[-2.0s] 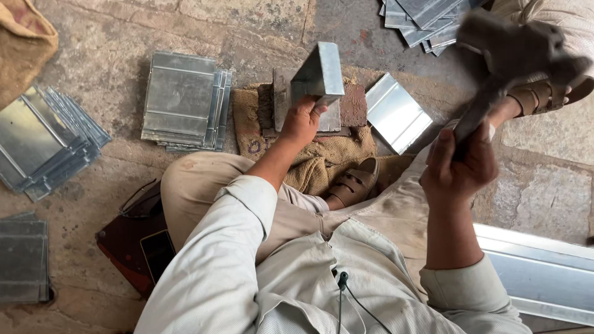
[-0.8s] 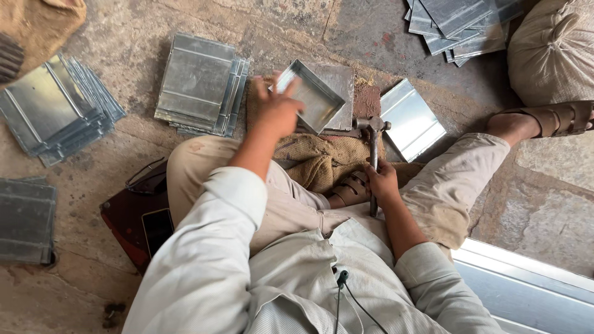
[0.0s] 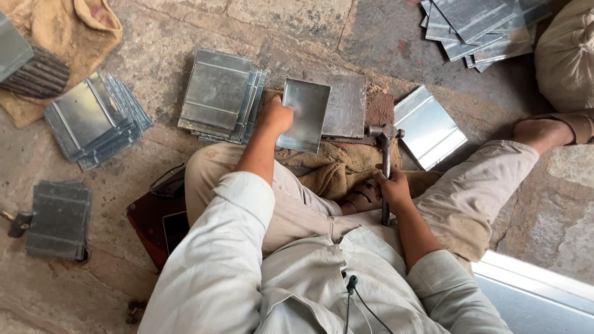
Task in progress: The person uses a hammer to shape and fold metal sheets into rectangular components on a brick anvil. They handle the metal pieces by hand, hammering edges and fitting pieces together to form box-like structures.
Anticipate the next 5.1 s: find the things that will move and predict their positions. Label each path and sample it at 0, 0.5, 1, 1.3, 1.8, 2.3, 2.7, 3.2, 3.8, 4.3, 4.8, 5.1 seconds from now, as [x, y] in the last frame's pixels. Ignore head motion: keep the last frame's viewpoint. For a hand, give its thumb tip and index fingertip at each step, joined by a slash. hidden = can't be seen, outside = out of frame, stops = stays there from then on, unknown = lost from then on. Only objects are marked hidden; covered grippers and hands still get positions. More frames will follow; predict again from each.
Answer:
ball-peen hammer: [386, 162] [386, 159] [402, 133] [393, 124] [409, 148] [377, 136] [378, 128] [391, 153] [386, 145] [385, 142] [377, 156] [368, 167]
folded sheet-metal tray: [303, 115] [325, 119] [321, 112] [322, 113] [323, 108] [322, 109] [322, 109] [322, 107] [299, 105] [263, 105] [266, 103] [270, 104]
left hand: [286, 110]/[284, 102] [309, 103]/[311, 96] [324, 108]/[335, 100] [323, 112]/[336, 104] [344, 124]/[327, 81] [332, 143]/[326, 85] [332, 139]/[325, 83] [316, 122]/[332, 77] [302, 102]/[290, 81] [213, 96]/[260, 76] [214, 95]/[265, 73] [222, 95]/[269, 75]
right hand: [375, 173]/[377, 168] [381, 168]/[377, 166] [399, 155]/[409, 137] [396, 147]/[402, 126] [406, 167]/[411, 158] [383, 161]/[387, 139] [382, 155]/[388, 134] [387, 159]/[386, 149] [371, 170]/[381, 152] [373, 168]/[380, 154] [374, 176]/[375, 166] [366, 181]/[372, 167]

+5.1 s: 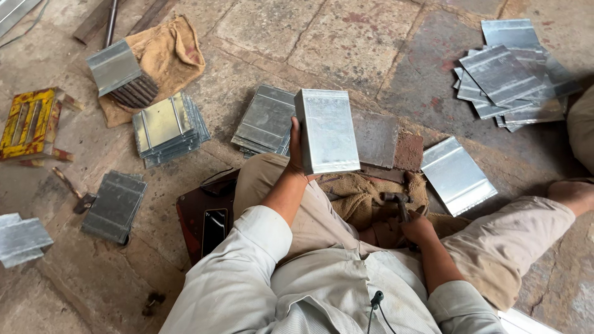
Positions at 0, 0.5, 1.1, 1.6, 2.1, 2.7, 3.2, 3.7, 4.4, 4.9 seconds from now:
ball-peen hammer: [403, 212] [404, 206] hidden hidden hidden hidden hidden hidden [414, 205] [414, 205]
folded sheet-metal tray: [328, 131] [353, 149] [404, 182] [393, 182] [395, 189] [398, 190] [396, 194] [398, 190] [384, 191] [405, 186]
left hand: [293, 117]/[330, 109] [349, 138]/[350, 133] [364, 151]/[386, 163] [363, 157]/[394, 169] [384, 171]/[402, 189] [378, 169]/[396, 182] [381, 175]/[394, 189] [383, 176]/[394, 184] [376, 171]/[384, 181] [391, 179]/[393, 174]
right hand: [399, 225]/[407, 213] [400, 194]/[407, 184] [423, 196]/[414, 181] [415, 183]/[412, 182] [409, 197]/[406, 211] [437, 188]/[411, 183] [434, 191]/[410, 189] [410, 196]/[406, 196] [403, 194]/[402, 186] [425, 192]/[414, 189]

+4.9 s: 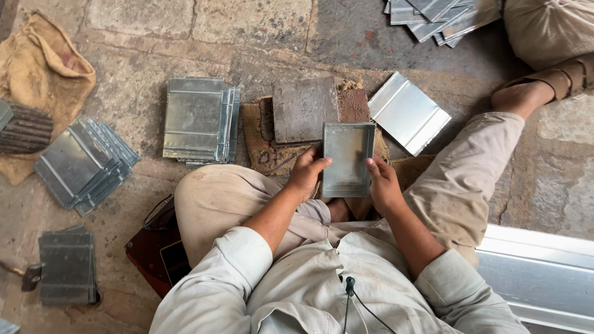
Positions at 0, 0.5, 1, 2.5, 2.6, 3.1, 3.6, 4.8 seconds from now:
folded sheet-metal tray: [347, 160] [359, 157] [366, 170] [300, 133] [290, 128] [244, 112] [262, 107] [267, 102]
left hand: [329, 159]/[332, 149] [345, 177]/[341, 153] [358, 197]/[358, 163] [277, 129]/[306, 128] [266, 126]/[293, 121] [210, 118]/[244, 102] [245, 108]/[260, 96] [259, 95]/[267, 88]
right hand: [369, 160]/[358, 157] [369, 164]/[364, 165] [367, 166]/[361, 162] [373, 168]/[369, 167] [373, 169]/[369, 167] [379, 146]/[373, 145] [355, 111]/[348, 112] [301, 118]/[284, 113]

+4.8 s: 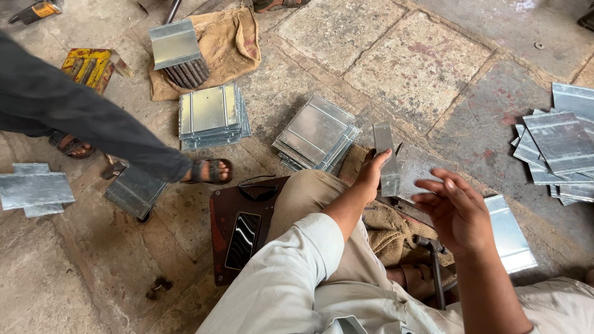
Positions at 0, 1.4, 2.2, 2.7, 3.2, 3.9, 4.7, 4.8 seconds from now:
folded sheet-metal tray: [386, 160] [406, 146] [400, 159] [405, 167] stops
folded sheet-metal tray: hidden [340, 85] [447, 161] [469, 162] [453, 185] [445, 181] stops
left hand: [388, 151]/[390, 150] [320, 53]/[303, 55] [411, 181]/[391, 150] [413, 174]/[384, 148] [401, 158]/[388, 143] stops
right hand: [450, 184]/[435, 173] [372, 131]/[361, 128] [435, 170]/[458, 173] [453, 174]/[478, 175] [437, 184]/[462, 184] [429, 189]/[453, 179] [433, 195]/[459, 176] [434, 196]/[459, 176]

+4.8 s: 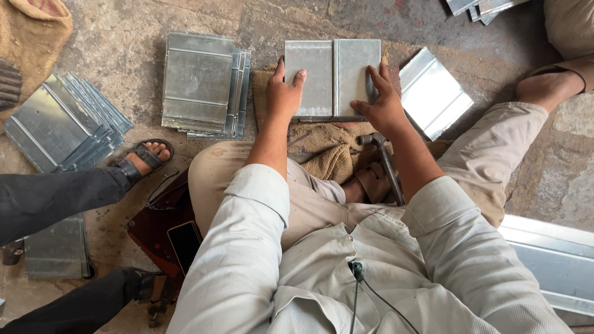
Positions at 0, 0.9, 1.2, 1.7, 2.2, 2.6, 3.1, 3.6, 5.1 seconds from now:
left hand: [305, 70]/[281, 55] [307, 72]/[282, 56] [307, 72]/[283, 57] [308, 72]/[284, 57] [307, 74]/[284, 59] [308, 73]/[285, 58] [308, 73]/[286, 56] [306, 72]/[285, 54] [319, 79]/[282, 57]

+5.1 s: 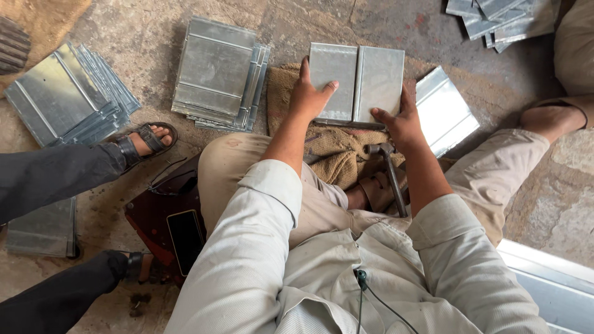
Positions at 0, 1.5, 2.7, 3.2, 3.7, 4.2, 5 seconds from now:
folded sheet-metal tray: [332, 82] [335, 80] [336, 78] [334, 78] [336, 75] [341, 51] [235, 81]
folded sheet-metal tray: [380, 85] [382, 83] [384, 81] [382, 82] [389, 83] [439, 68] [439, 85]
left hand: [337, 83]/[302, 56] [356, 95]/[302, 55] [356, 94]/[303, 55] [323, 49]/[305, 53] [325, 65]/[322, 74] [313, 45]/[331, 52] [233, 87]/[290, 82]
right hand: [372, 111]/[390, 81] [373, 108]/[395, 79] [404, 90]/[402, 78] [420, 89]/[400, 85] [406, 99]/[419, 86] [468, 102]/[447, 84] [477, 148]/[441, 104]

